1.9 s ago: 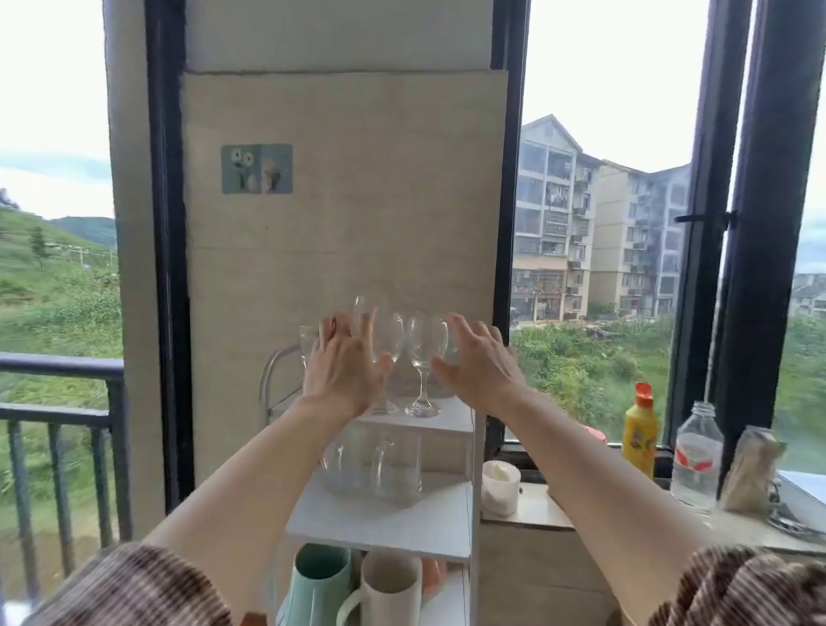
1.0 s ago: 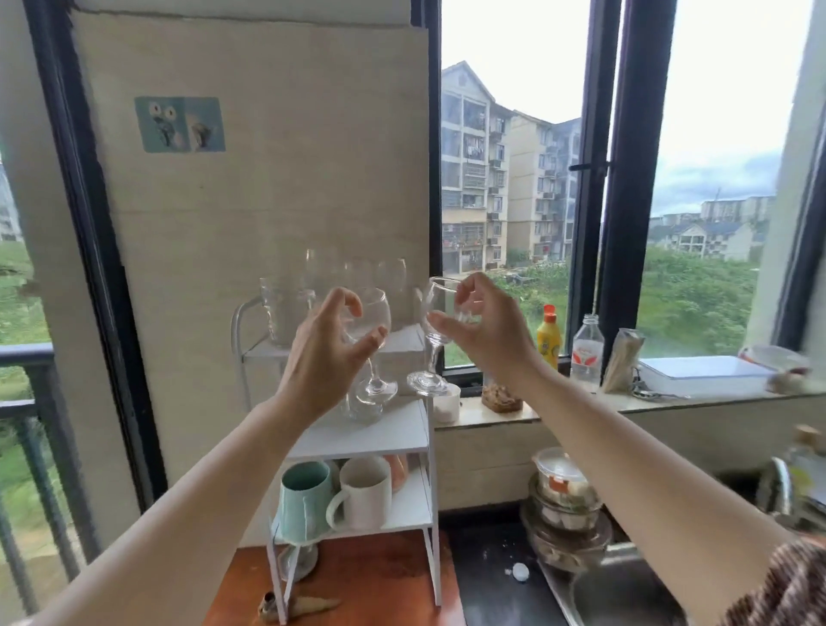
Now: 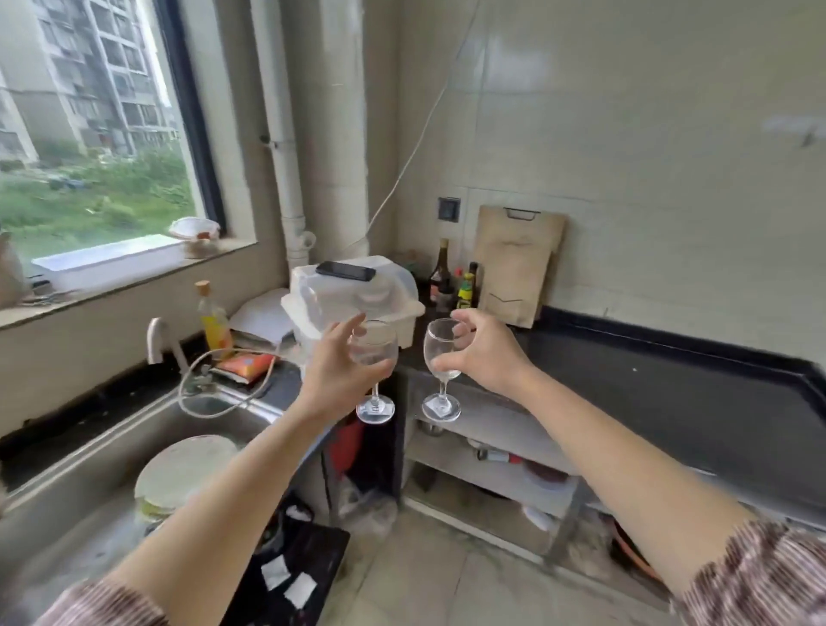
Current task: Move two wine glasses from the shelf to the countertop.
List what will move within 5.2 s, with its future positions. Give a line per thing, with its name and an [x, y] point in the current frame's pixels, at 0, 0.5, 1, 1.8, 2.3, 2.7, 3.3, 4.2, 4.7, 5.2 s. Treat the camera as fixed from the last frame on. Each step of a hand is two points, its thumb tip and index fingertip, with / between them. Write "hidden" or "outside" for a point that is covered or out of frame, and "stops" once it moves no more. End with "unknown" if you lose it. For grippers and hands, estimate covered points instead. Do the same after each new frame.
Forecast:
small wine glass: [374, 364] [573, 337] [616, 325] stops
small wine glass: [444, 363] [621, 349] [656, 335] [640, 332] stops
left hand: [393, 363]/[367, 312] [595, 333]/[578, 303] [630, 323]/[622, 303] [630, 323]/[628, 308] [629, 322]/[621, 305] [626, 318]/[612, 301] [553, 312]/[543, 309] [220, 448]/[180, 446] outside unknown
right hand: [430, 363]/[446, 313] [617, 345]/[626, 319] [650, 328]/[662, 312] [642, 324]/[645, 311] [637, 322]/[643, 310] [642, 315]/[648, 306] [575, 314]/[571, 305] [268, 415]/[247, 381] outside unknown

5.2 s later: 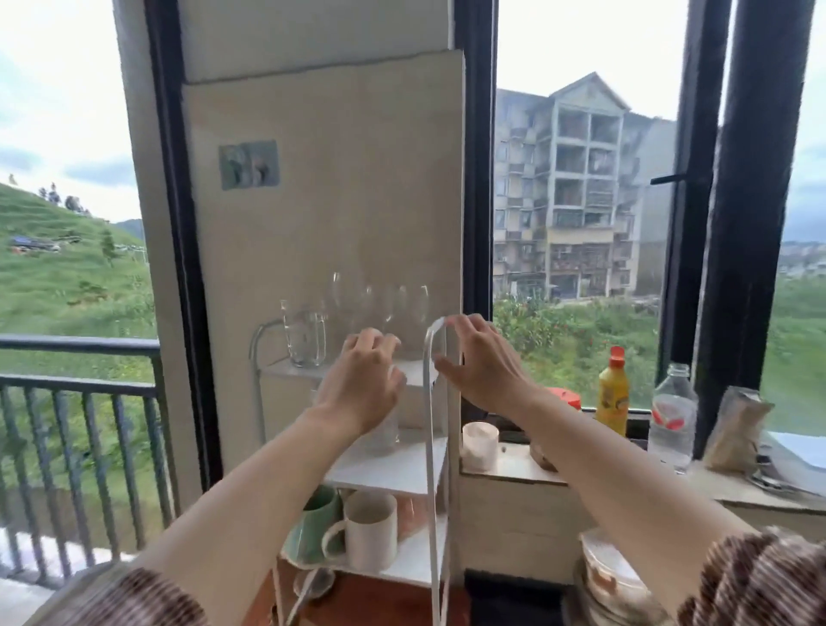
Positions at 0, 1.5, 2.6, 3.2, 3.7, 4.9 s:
small wine glass: [382, 316] [372, 258] hidden hidden hidden hidden
small wine glass: [413, 314] [427, 263] hidden hidden hidden hidden
left hand: [397, 362]/[395, 340] [386, 255]/[373, 237] unknown
right hand: [434, 353]/[446, 326] [421, 256]/[451, 233] unknown

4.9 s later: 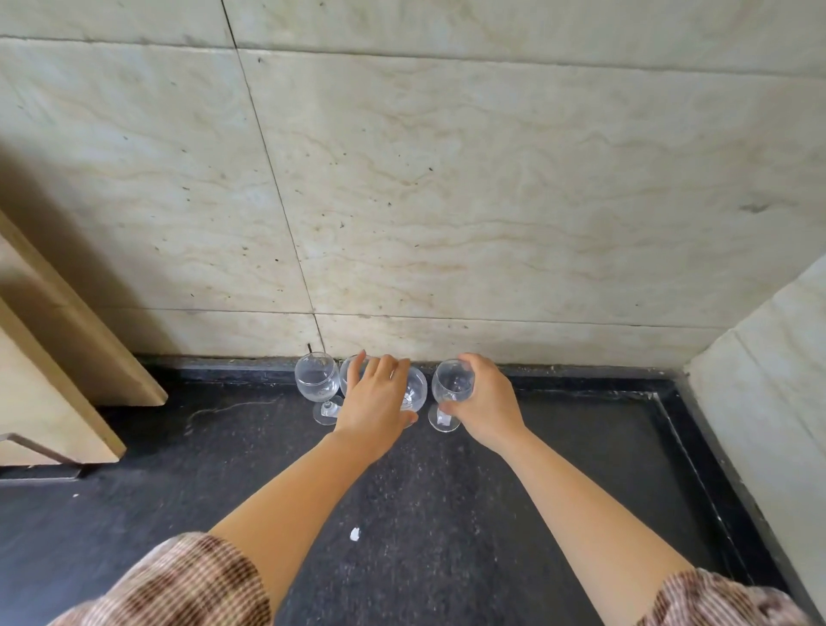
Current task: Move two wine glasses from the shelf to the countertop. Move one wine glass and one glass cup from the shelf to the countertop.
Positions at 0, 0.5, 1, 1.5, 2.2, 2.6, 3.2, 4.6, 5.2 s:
left hand: [417, 406]/[407, 354] [418, 393]/[404, 340] [410, 392]/[396, 340] [56, 550]/[52, 494] unknown
right hand: [438, 403]/[454, 358] [436, 400]/[450, 356] [429, 387]/[448, 337] [136, 540]/[173, 461] unknown

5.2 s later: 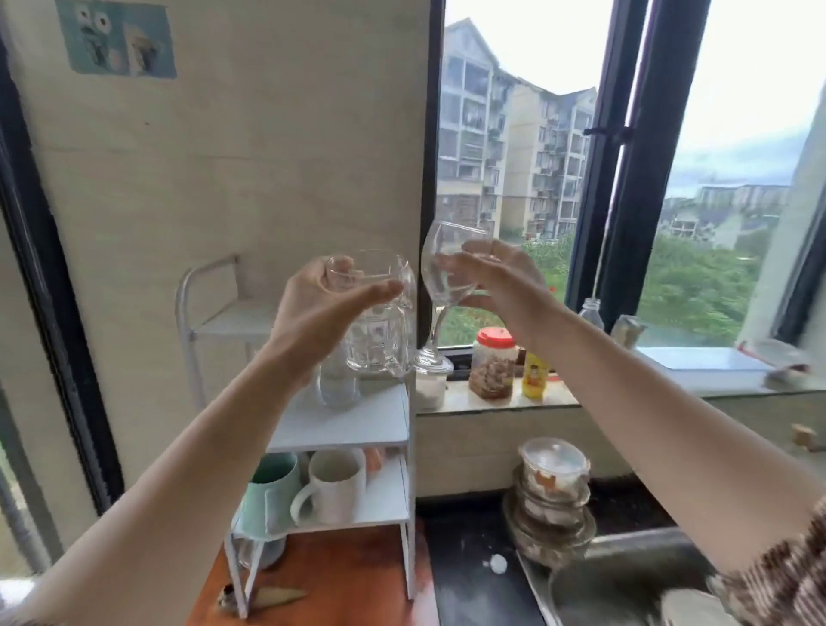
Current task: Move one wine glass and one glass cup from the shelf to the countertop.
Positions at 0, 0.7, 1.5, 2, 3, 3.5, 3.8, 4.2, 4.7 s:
left hand: [404, 286]/[362, 261] outside unknown
right hand: [435, 266]/[452, 254] outside unknown

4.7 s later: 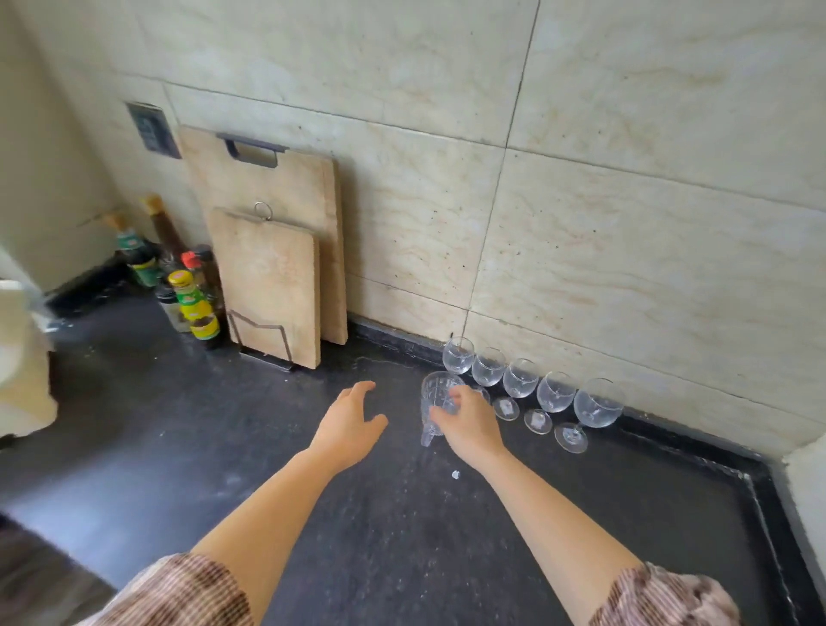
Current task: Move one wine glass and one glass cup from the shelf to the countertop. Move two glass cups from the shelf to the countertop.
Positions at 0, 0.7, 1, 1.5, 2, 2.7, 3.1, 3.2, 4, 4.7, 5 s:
left hand: [380, 411]/[372, 377] outside unknown
right hand: [430, 405]/[449, 389] outside unknown

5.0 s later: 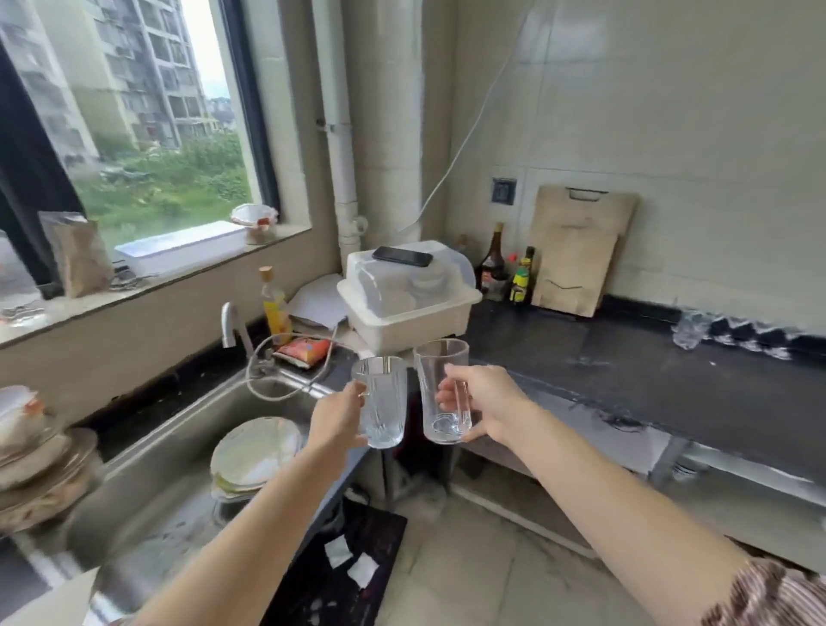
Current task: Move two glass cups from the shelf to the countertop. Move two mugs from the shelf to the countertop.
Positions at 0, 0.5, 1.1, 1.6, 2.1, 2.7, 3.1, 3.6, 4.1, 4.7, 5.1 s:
ribbed glass cup with handle: [381, 401] [573, 343] [709, 334] [750, 337] [746, 327] [739, 329] [739, 330] [742, 333] [742, 333] hidden hidden
tall smooth glass cup with handle: [444, 391] [625, 344] [758, 344] [795, 341] [777, 335] [774, 335] [776, 336] [779, 339] [779, 339] hidden hidden
left hand: [360, 387]/[366, 394] [565, 325]/[567, 337] [702, 322]/[705, 325] [749, 332]/[750, 340] [741, 328]/[752, 332] [740, 335]/[735, 341] [741, 337]/[738, 345] [721, 335]/[716, 342] [615, 335]/[607, 338] [425, 448]/[397, 452] [104, 612]/[51, 625]
right hand: [444, 370]/[443, 388] [630, 326]/[626, 337] [764, 330]/[759, 335] [799, 336]/[795, 341] [782, 337]/[778, 339] [772, 340]/[767, 344] [775, 342]/[771, 345] [762, 346]/[768, 362] [641, 336]/[637, 337] [453, 419]/[435, 395] [187, 518]/[159, 479]

